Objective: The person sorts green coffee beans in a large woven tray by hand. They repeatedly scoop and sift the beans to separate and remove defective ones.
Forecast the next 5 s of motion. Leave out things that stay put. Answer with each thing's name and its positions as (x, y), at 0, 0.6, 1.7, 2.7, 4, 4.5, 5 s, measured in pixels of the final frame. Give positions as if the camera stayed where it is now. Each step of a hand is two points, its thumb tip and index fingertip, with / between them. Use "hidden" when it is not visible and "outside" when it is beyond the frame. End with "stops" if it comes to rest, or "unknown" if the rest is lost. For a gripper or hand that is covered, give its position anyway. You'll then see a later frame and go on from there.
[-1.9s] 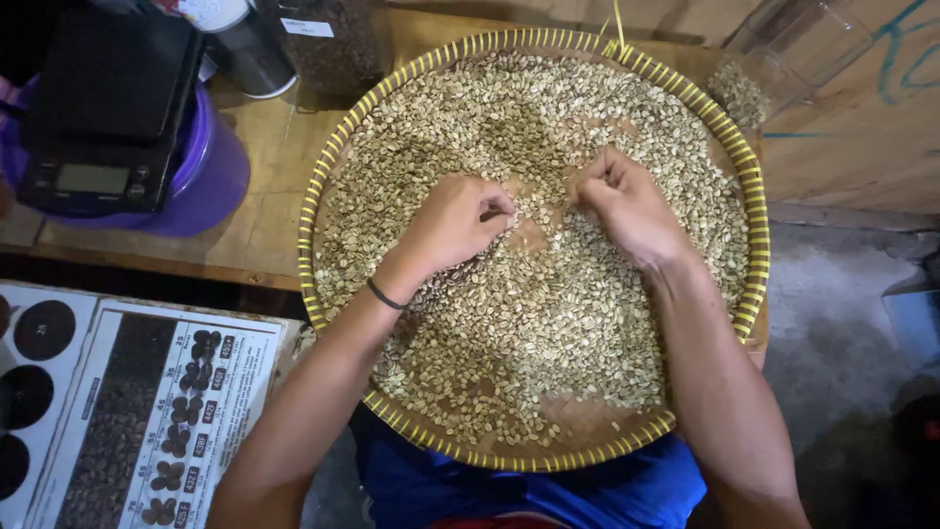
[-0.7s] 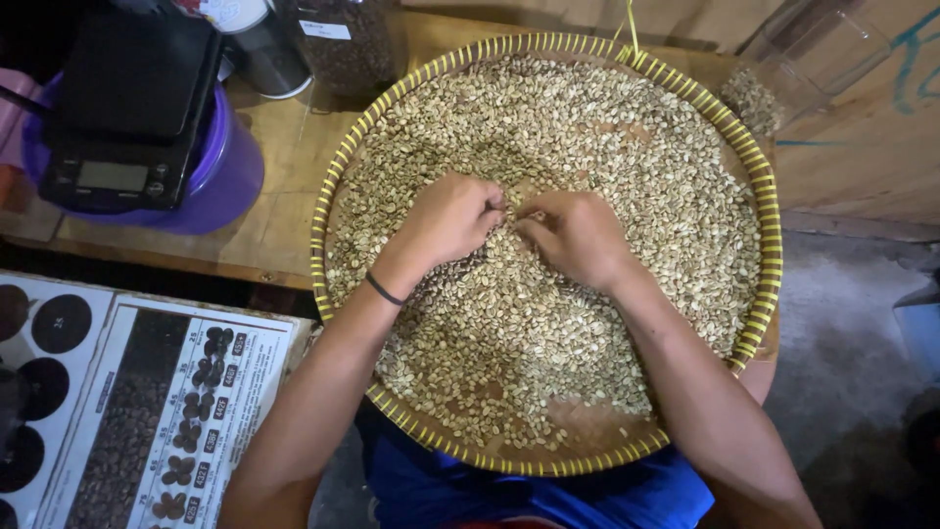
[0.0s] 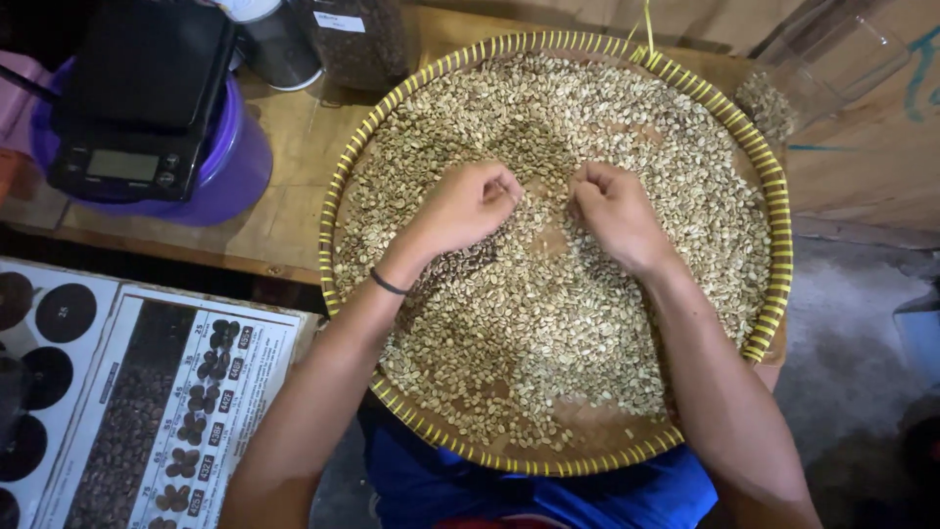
green coffee beans: (549, 253) (550, 258) (566, 249) (592, 234) (562, 253) stops
left hand: (512, 209)/(519, 206) (521, 215)/(524, 218) (601, 155)/(623, 150) (601, 260)/(581, 196) (482, 205)/(464, 168) (499, 232)/(477, 182) (501, 239)/(486, 185)
right hand: (584, 198)/(564, 210) (554, 226)/(550, 218) (591, 176)/(562, 160) (826, 36)/outside (460, 276)/(469, 219) (604, 228)/(564, 200) (534, 288)/(527, 222)

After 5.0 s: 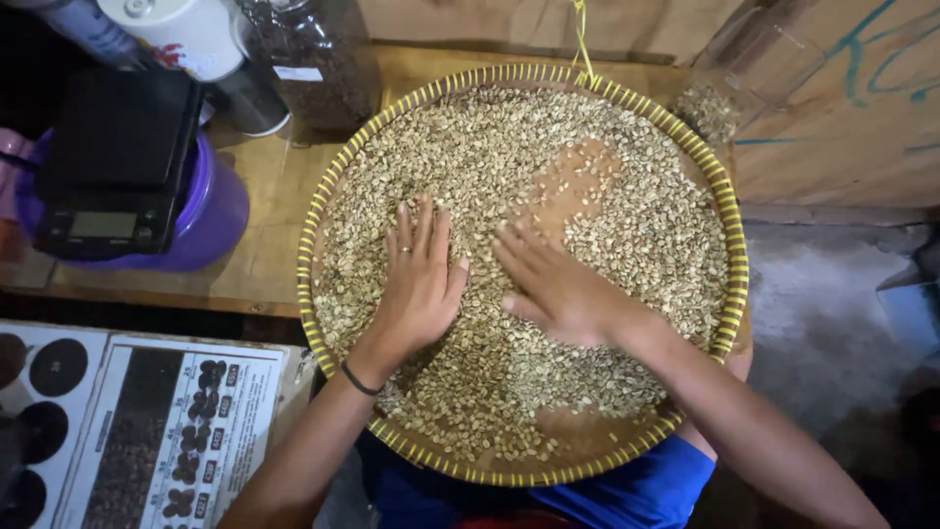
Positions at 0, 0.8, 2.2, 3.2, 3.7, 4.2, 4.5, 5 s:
left hand: (464, 259)/(447, 210) (506, 249)/(501, 217) (527, 215)/(527, 213) (477, 205)/(476, 193) (459, 201)/(464, 202) (485, 232)/(493, 226) (481, 229)/(489, 225) (480, 225)/(486, 219)
right hand: (495, 303)/(487, 242) (557, 235)/(539, 224) (575, 191)/(571, 182) (515, 258)/(506, 242) (560, 213)/(550, 201) (517, 239)/(504, 226) (533, 231)/(527, 225) (517, 255)/(511, 226)

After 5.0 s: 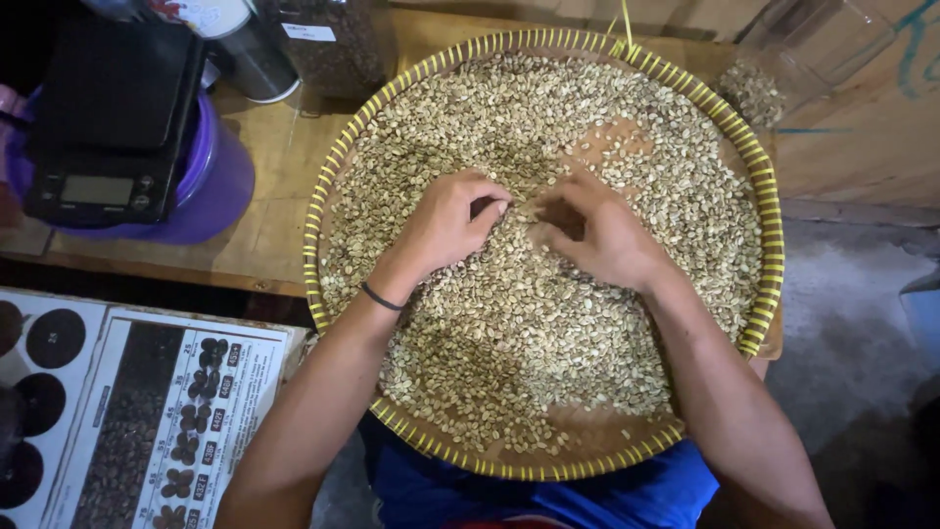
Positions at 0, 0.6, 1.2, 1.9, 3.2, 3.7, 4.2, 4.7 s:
left hand: (500, 209)/(506, 204) (516, 230)/(516, 229) (519, 215)/(520, 216) (520, 237)/(524, 234) (518, 201)/(522, 205) (518, 221)/(521, 219) (519, 173)/(544, 192) (485, 167)/(499, 197)
right hand: (539, 244)/(533, 212) (566, 222)/(561, 212) (546, 265)/(550, 254) (567, 219)/(562, 211) (579, 186)/(580, 182) (551, 231)/(552, 221) (562, 210)/(557, 202) (545, 208)/(543, 196)

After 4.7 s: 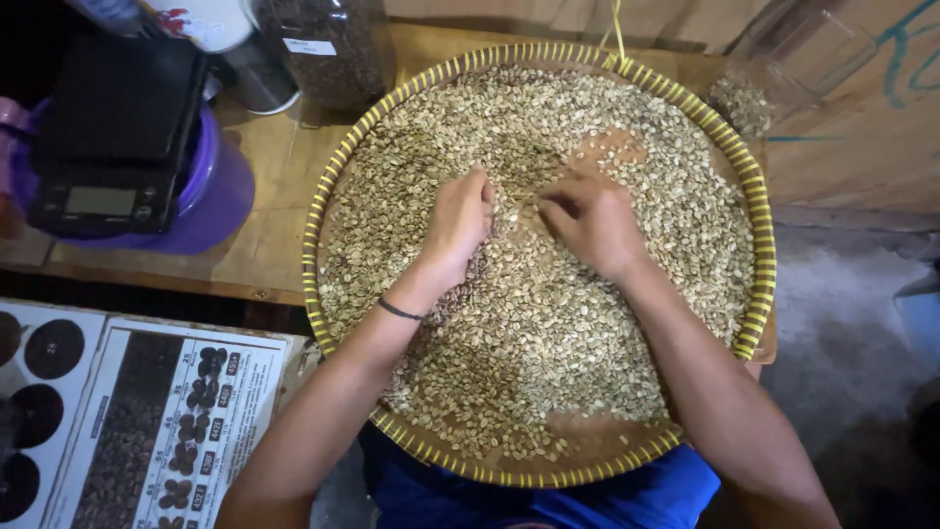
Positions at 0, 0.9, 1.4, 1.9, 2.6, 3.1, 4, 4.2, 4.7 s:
left hand: (479, 173)/(493, 202) (505, 180)/(531, 197) (633, 271)/(602, 190) (550, 228)/(529, 180) (549, 236)/(531, 181) (476, 194)/(454, 143) (474, 198)/(460, 152) (475, 195)/(461, 150) (581, 279)/(593, 211)
right hand: (538, 212)/(537, 202) (521, 221)/(522, 210) (542, 200)/(536, 202) (601, 238)/(618, 265) (803, 38)/(779, 19) (486, 253)/(467, 200) (640, 191)/(627, 185) (635, 202)/(625, 190) (618, 188)/(606, 179)

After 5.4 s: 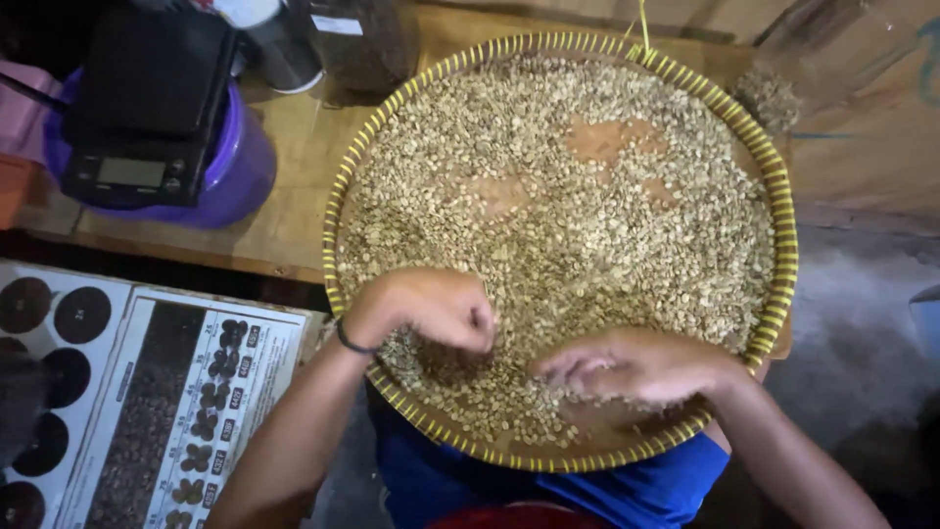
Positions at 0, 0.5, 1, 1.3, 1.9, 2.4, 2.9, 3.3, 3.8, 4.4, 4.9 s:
left hand: (489, 349)/(480, 353) (488, 175)/(486, 167) (518, 221)/(532, 173) (577, 299)/(581, 230) (538, 202)/(535, 156) (553, 207)/(567, 166) (578, 185)/(594, 174) (603, 189)/(601, 186) (581, 187)/(577, 177) (495, 168)/(506, 170) (512, 223)/(518, 218)
right hand: (582, 386)/(538, 377) (635, 205)/(617, 177) (678, 198)/(662, 170) (582, 255)/(591, 194) (536, 242)/(542, 172) (654, 183)/(648, 166) (639, 176)/(639, 169) (643, 177)/(647, 172) (624, 191)/(626, 196) (550, 227)/(548, 219) (541, 217)/(546, 216)

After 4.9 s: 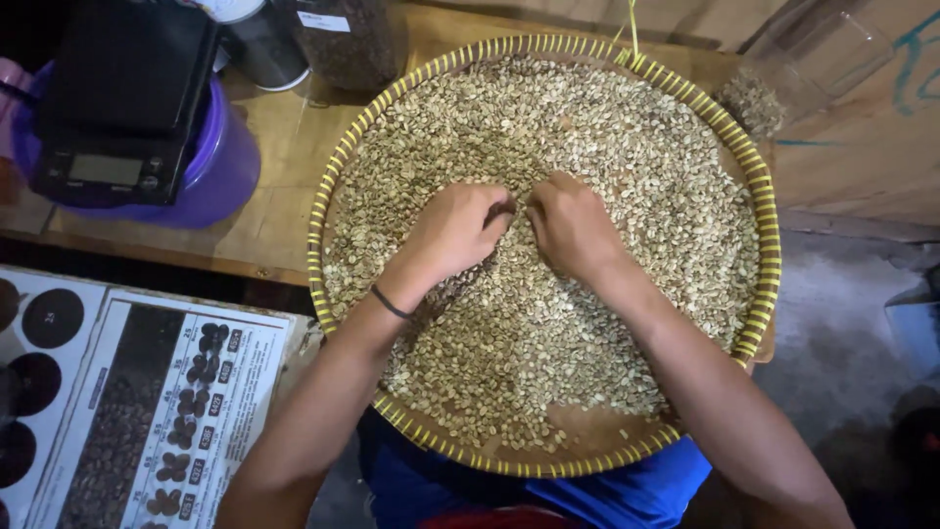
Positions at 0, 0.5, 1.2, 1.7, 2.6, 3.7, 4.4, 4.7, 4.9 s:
left hand: (500, 225)/(506, 220) (498, 227)/(495, 231) (480, 165)/(492, 169) (491, 227)/(493, 223) (506, 251)/(517, 243) (513, 263)/(518, 259) (512, 235)/(521, 216) (505, 221)/(506, 216) (522, 239)/(536, 226)
right hand: (529, 219)/(534, 218) (569, 183)/(568, 185) (571, 203)/(553, 183) (525, 273)/(518, 250) (568, 251)/(555, 240) (549, 258)/(536, 249) (581, 233)/(573, 211) (607, 213)/(602, 200) (584, 233)/(576, 221)

